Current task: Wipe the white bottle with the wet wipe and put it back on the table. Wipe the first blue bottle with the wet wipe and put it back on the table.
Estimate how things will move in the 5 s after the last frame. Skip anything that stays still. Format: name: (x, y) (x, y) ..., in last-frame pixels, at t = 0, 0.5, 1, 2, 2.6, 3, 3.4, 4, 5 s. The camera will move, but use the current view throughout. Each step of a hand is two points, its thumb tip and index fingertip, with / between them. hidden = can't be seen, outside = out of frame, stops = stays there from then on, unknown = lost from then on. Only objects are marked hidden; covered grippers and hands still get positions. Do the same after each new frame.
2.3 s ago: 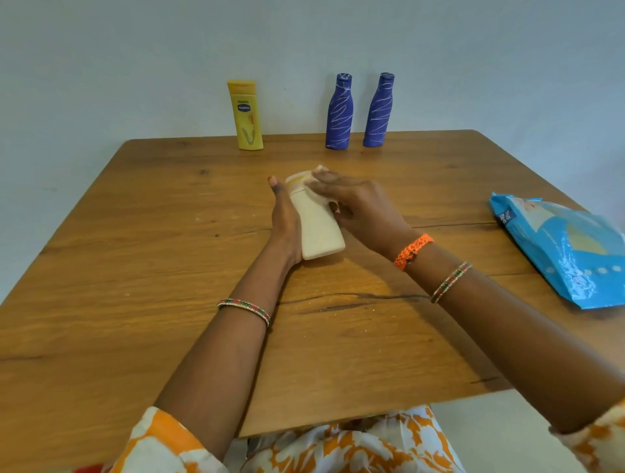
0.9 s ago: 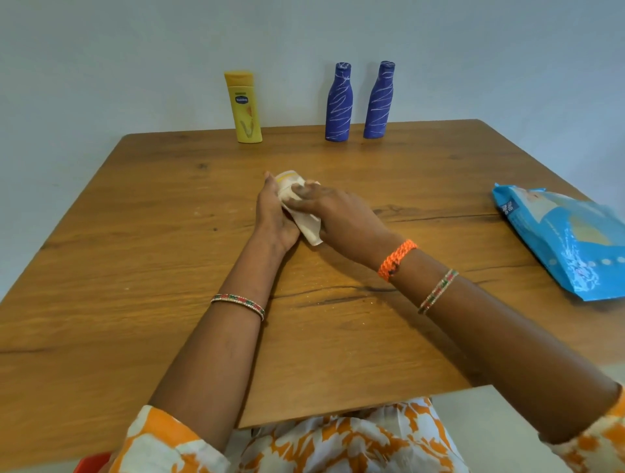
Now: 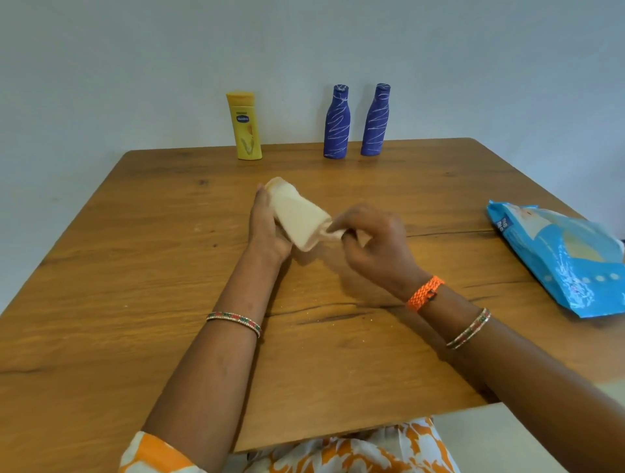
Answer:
white bottle with orange ring: (298, 214) (314, 191) (327, 182) (292, 136) stops
white wet wipe: (334, 233) (358, 176) (316, 197) (308, 157) (318, 154) (349, 138) (340, 145) (338, 197) (318, 167)
blue bottle with white scribbles: (337, 123) (337, 123) (337, 123) (337, 123) (337, 123) (337, 123) (339, 121) (334, 163) (330, 215)
left hand: (268, 182)/(292, 189) (331, 189)/(323, 160) (344, 191)/(340, 164) (262, 172)/(270, 165) (262, 169)/(270, 164) (265, 168)/(272, 163) (266, 169)/(275, 164) (327, 150)/(341, 167) (316, 183)/(344, 193)
right hand: (343, 229)/(327, 227) (365, 182)/(354, 162) (331, 217)/(308, 196) (295, 154)/(306, 140) (306, 152)/(315, 138) (331, 129)/(360, 125) (323, 139)/(346, 137) (312, 195)/(337, 182) (327, 181)/(320, 169)

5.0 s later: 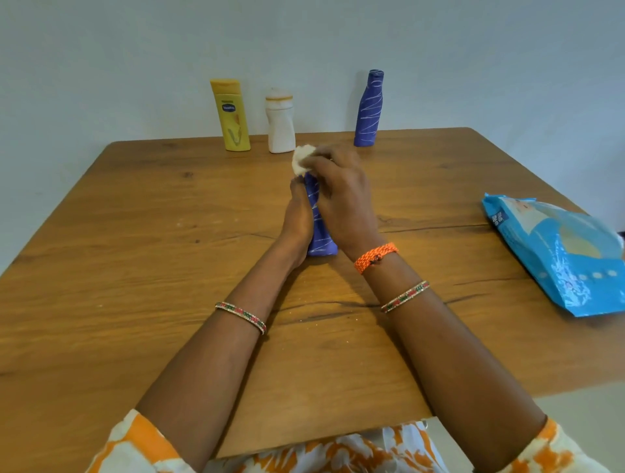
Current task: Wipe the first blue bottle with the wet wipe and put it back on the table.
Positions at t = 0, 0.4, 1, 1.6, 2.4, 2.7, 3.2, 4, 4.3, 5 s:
white wet wipe: (303, 159) (311, 157) (332, 156) (350, 161) (318, 143) (322, 148) (371, 165) (369, 273) (377, 281) (402, 210)
blue bottle with white scribbles: (316, 210) (319, 204) (320, 204) (327, 209) (308, 176) (307, 184) (304, 186) (305, 201) (300, 195) (319, 227)
left hand: (301, 176)/(331, 186) (298, 172)/(333, 188) (301, 173)/(341, 205) (315, 176)/(350, 218) (311, 166)/(296, 186) (310, 171)/(290, 199) (295, 173)/(287, 193) (308, 185)/(295, 202) (308, 181)/(284, 198) (341, 251)/(325, 215)
right hand: (312, 174)/(305, 161) (326, 171)/(316, 162) (341, 169)/(334, 154) (332, 172)/(333, 163) (321, 162)/(323, 141) (329, 159)/(325, 151) (379, 162)/(370, 148) (372, 168)/(352, 190) (370, 245)/(364, 250) (410, 204)/(404, 190)

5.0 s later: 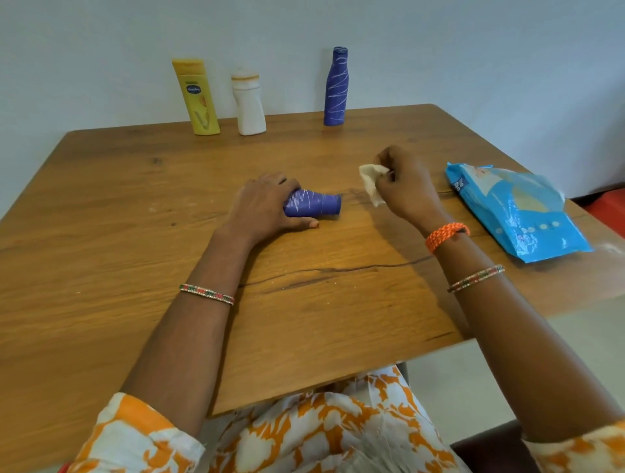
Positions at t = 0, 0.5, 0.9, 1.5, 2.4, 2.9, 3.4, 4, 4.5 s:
white wet wipe: (372, 181) (341, 208) (340, 204) (337, 174) (322, 124) (288, 125) (311, 123) (279, 131) (273, 120)
blue bottle with white scribbles: (295, 203) (297, 206) (297, 207) (295, 189) (287, 161) (282, 163) (286, 166) (278, 169) (281, 174)
left hand: (317, 224)/(300, 192) (318, 227)/(307, 194) (318, 227)/(307, 195) (319, 194)/(308, 178) (298, 157)/(298, 148) (302, 174)/(295, 147) (302, 177)/(297, 166) (299, 169)/(294, 149) (260, 143)/(293, 150)
right hand: (379, 174)/(373, 161) (350, 204)/(331, 197) (350, 199)/(332, 196) (338, 180)/(328, 168) (333, 131)/(325, 113) (308, 150)/(291, 124) (314, 124)/(308, 100) (294, 150)/(279, 124) (290, 132)/(276, 110)

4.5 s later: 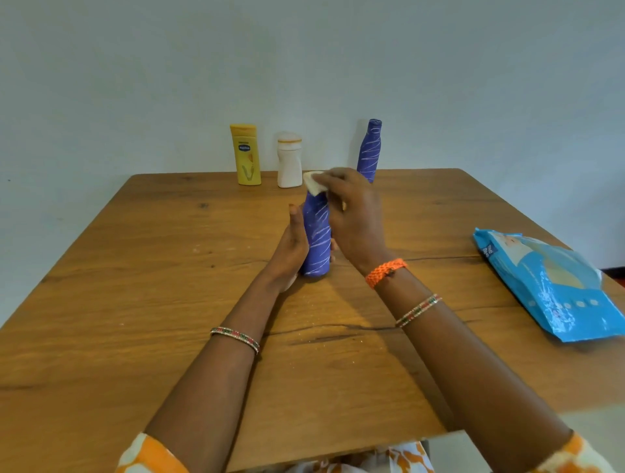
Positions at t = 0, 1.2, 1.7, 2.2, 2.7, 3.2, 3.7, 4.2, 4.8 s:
white wet wipe: (314, 182) (310, 191) (317, 188) (310, 207) (304, 264) (310, 261) (320, 272) (330, 229) (327, 239)
blue bottle with white scribbles: (316, 230) (316, 233) (318, 235) (317, 235) (310, 235) (317, 236) (321, 239) (320, 247) (320, 250)
left hand: (301, 202)/(329, 209) (287, 207)/(331, 224) (294, 206)/(338, 234) (290, 206)/(334, 224) (297, 215)/(329, 232) (307, 213)/(332, 235) (313, 212)/(334, 231) (319, 216)/(335, 235) (321, 218)/(335, 235)
right hand: (329, 194)/(319, 175) (326, 201)/(310, 190) (329, 201)/(316, 192) (324, 215)/(312, 204) (318, 272)/(304, 265) (323, 270)/(312, 262) (327, 287)/(318, 272) (342, 243)/(332, 226) (340, 251)/(328, 235)

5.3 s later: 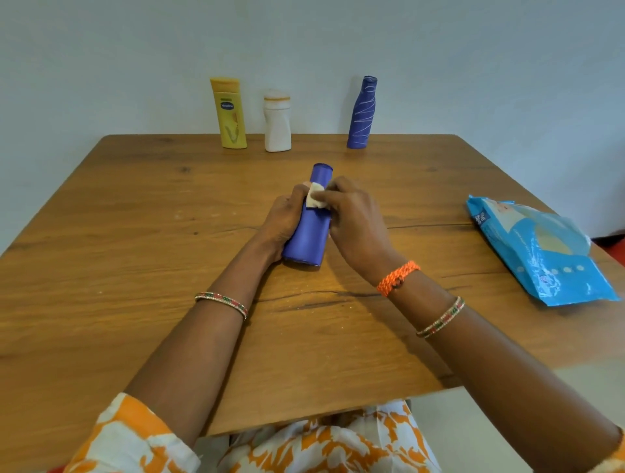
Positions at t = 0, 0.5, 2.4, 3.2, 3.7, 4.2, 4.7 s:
white wet wipe: (315, 196) (294, 237) (304, 199) (288, 221) (304, 189) (320, 201) (321, 193)
blue bottle with white scribbles: (311, 217) (286, 199) (278, 192) (304, 190) (313, 201) (322, 206) (328, 210)
left hand: (309, 184)/(321, 202) (279, 173)/(302, 185) (264, 180)/(273, 191) (277, 163)/(319, 176) (302, 178)/(327, 194) (312, 180)/(334, 196) (323, 185)/(339, 200)
right hand: (328, 210)/(314, 196) (305, 241)/(294, 233) (312, 208)/(301, 193) (297, 234)/(287, 215) (318, 217)/(305, 191) (330, 223)/(321, 208) (339, 206)/(321, 192)

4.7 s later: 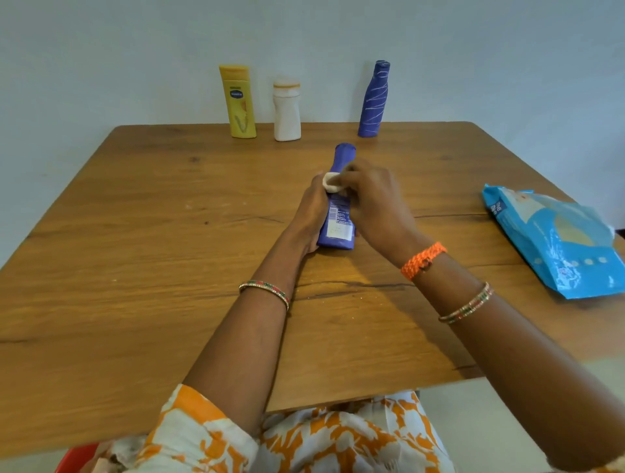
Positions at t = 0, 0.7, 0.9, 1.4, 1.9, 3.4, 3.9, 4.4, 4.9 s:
white wet wipe: (332, 182) (348, 160) (326, 186) (328, 176) (338, 147) (328, 230) (323, 234) (330, 212) (340, 177)
blue bottle with white scribbles: (339, 200) (340, 199) (326, 196) (328, 198) (335, 197) (316, 197) (312, 194) (319, 202) (341, 203)
left hand: (334, 175)/(350, 189) (329, 165)/(361, 197) (315, 165)/(341, 184) (322, 169)/(342, 183) (327, 164)/(349, 186) (319, 174)/(313, 181) (302, 169)/(313, 179) (310, 161)/(341, 173) (315, 160)/(358, 180)
right hand: (350, 196)/(331, 182) (352, 167)/(344, 157) (347, 190)/(327, 183) (344, 186)/(327, 175) (348, 155)/(339, 145) (333, 243)/(327, 238) (331, 240)/(324, 230) (331, 215)/(327, 207) (352, 189)/(342, 182)

